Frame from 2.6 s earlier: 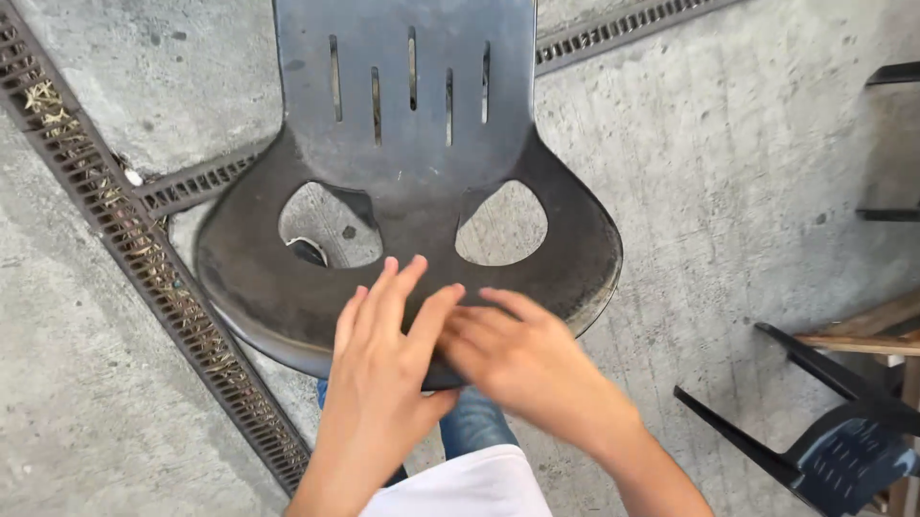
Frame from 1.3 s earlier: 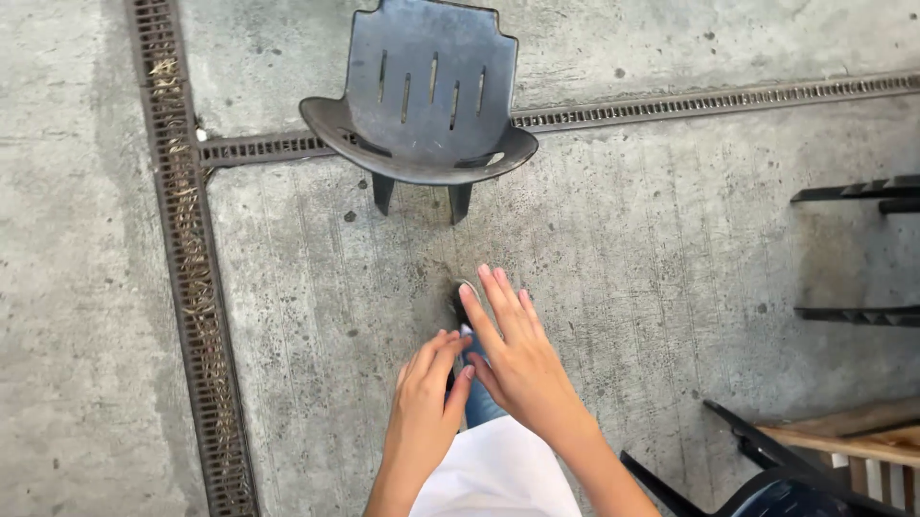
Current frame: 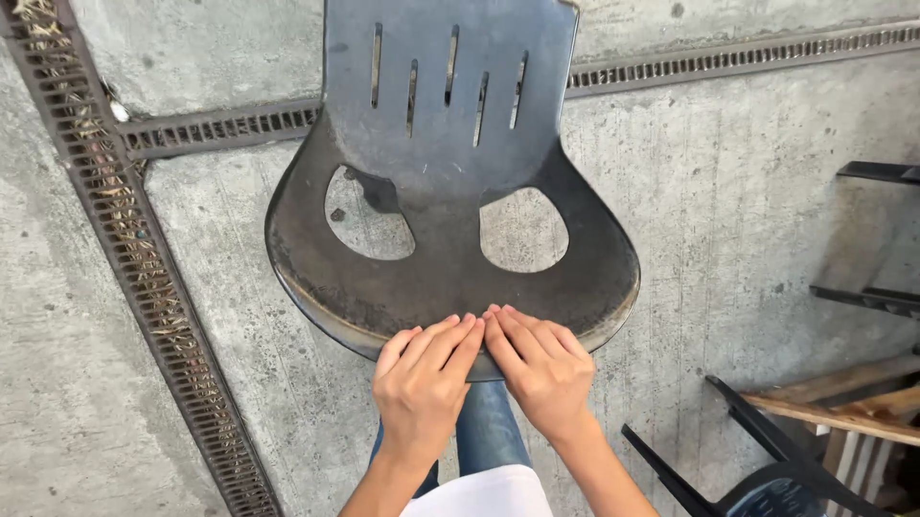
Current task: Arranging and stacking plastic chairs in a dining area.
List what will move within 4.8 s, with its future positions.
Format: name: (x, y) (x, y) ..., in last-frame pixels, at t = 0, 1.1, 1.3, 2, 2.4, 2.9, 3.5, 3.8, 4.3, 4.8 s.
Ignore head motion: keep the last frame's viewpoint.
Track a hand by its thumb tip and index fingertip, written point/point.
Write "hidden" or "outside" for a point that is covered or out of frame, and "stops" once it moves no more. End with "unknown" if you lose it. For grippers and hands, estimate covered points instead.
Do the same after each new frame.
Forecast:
worn dark gray plastic chair: (446, 180) outside hidden hidden hidden hidden outside outside outside outside
left hand: (469, 365)/(483, 321) outside unknown
right hand: (495, 330)/(490, 318) outside outside unknown

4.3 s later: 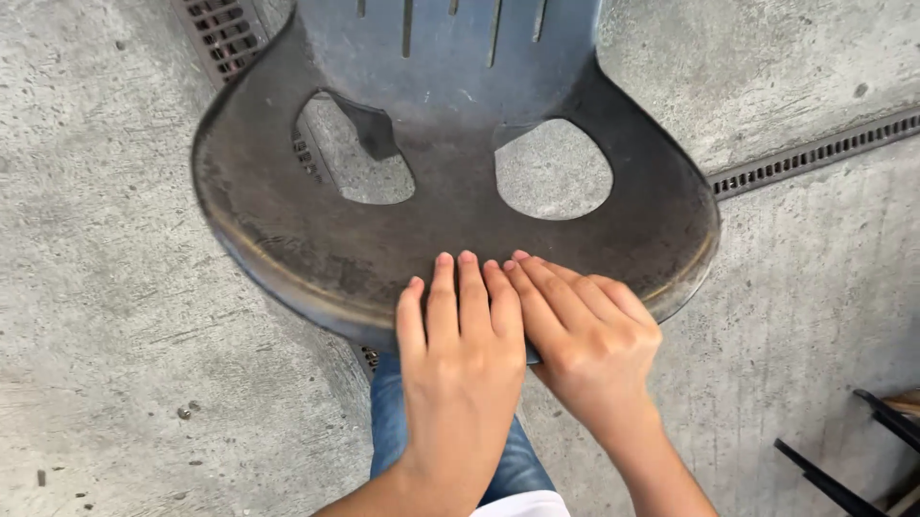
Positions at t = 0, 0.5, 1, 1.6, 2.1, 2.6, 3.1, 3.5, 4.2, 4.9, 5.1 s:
worn dark gray plastic chair: (446, 129) (447, 119) outside outside outside outside outside hidden hidden hidden hidden
left hand: (500, 317)/(490, 268) (499, 293)/(495, 271) (469, 1)/outside outside outside (443, 104)/outside (900, 505)/outside outside outside outside outside
right hand: (520, 296)/(514, 268) (524, 288)/(518, 272) (502, 21)/outside outside outside (427, 71)/outside outside outside outside outside outside

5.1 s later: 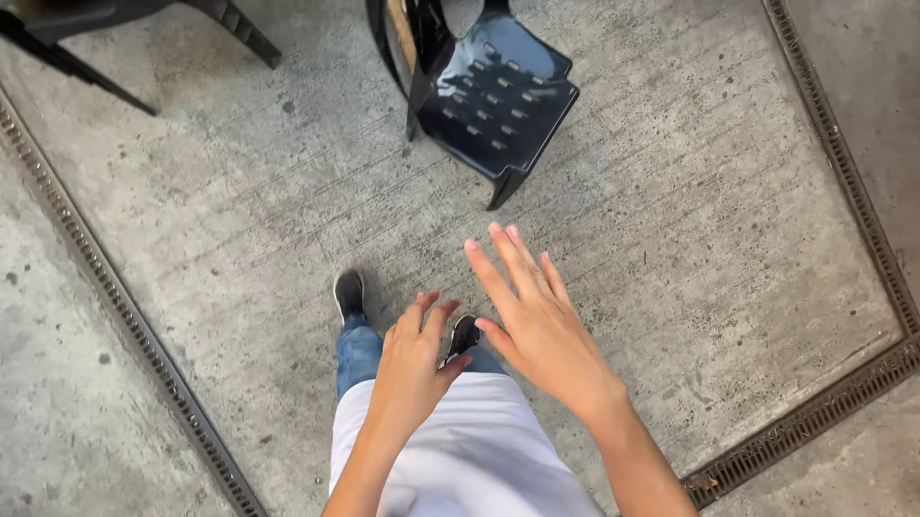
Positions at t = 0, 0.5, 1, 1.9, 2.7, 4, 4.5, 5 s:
glossy black plastic chair: (474, 93) (474, 93) (474, 93) (500, 126) (259, 269) (95, 351) outside outside
left hand: (464, 365)/(455, 302) (416, 162)/(419, 110) outside (419, 71)/(410, 58) (94, 348)/outside outside outside outside
right hand: (482, 323)/(472, 245) (421, 119)/(424, 34) outside (420, 46)/(439, 37) (175, 308)/(132, 303) outside outside outside

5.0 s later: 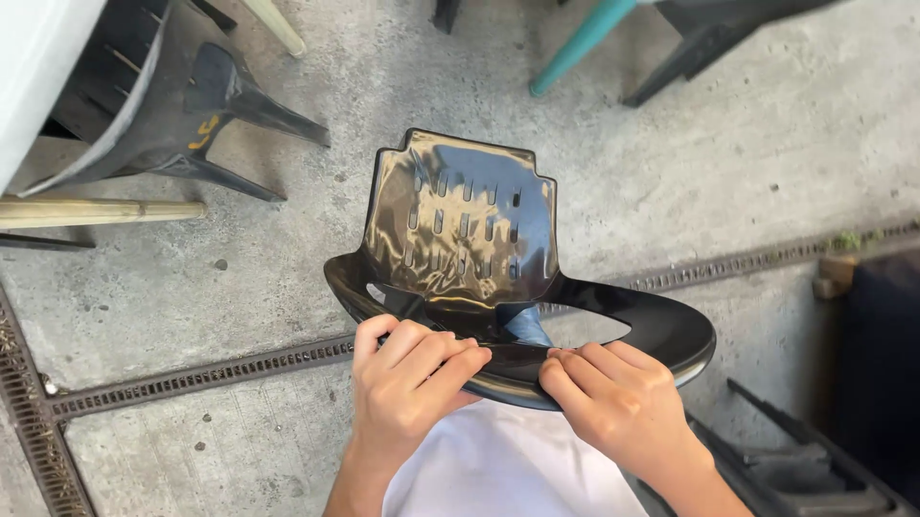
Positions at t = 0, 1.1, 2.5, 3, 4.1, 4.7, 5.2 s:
glossy black plastic chair: (467, 273) outside outside outside outside outside outside
left hand: (491, 375)/(484, 353) outside outside outside outside outside outside
right hand: (552, 363)/(554, 371) outside outside outside outside outside outside

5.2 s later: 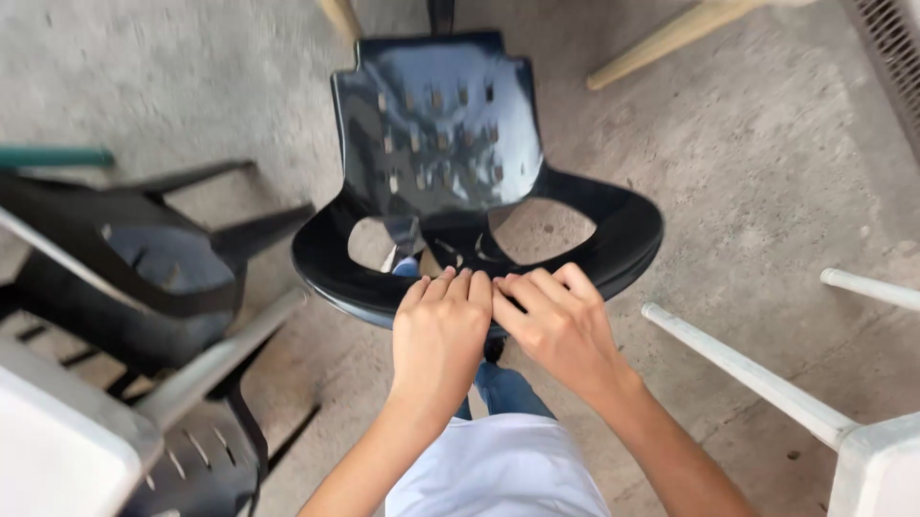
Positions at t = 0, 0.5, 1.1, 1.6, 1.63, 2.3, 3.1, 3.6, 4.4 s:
glossy black plastic chair: (448, 180) (465, 238) (502, 193) (510, 136) (509, 130) (514, 48) (514, 48) hidden hidden
left hand: (476, 288)/(480, 283) (511, 374)/(509, 356) (531, 284)/(536, 276) (568, 191)/(573, 176) (564, 198)/(571, 174) (532, 327)/(433, 213) outside outside outside
right hand: (501, 287)/(492, 293) (527, 389)/(521, 378) (546, 295)/(540, 293) (594, 213)/(581, 185) (589, 226)/(574, 187) (531, 305)/(445, 180) outside outside unknown

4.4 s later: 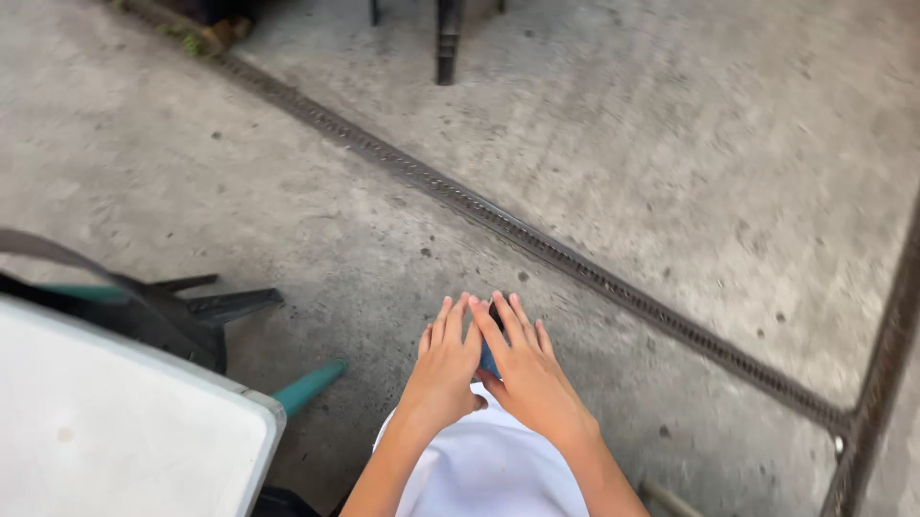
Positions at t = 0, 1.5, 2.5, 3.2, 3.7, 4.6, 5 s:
left hand: (475, 406)/(480, 307) outside outside outside outside outside outside
right hand: (481, 377)/(474, 304) outside outside outside outside outside outside

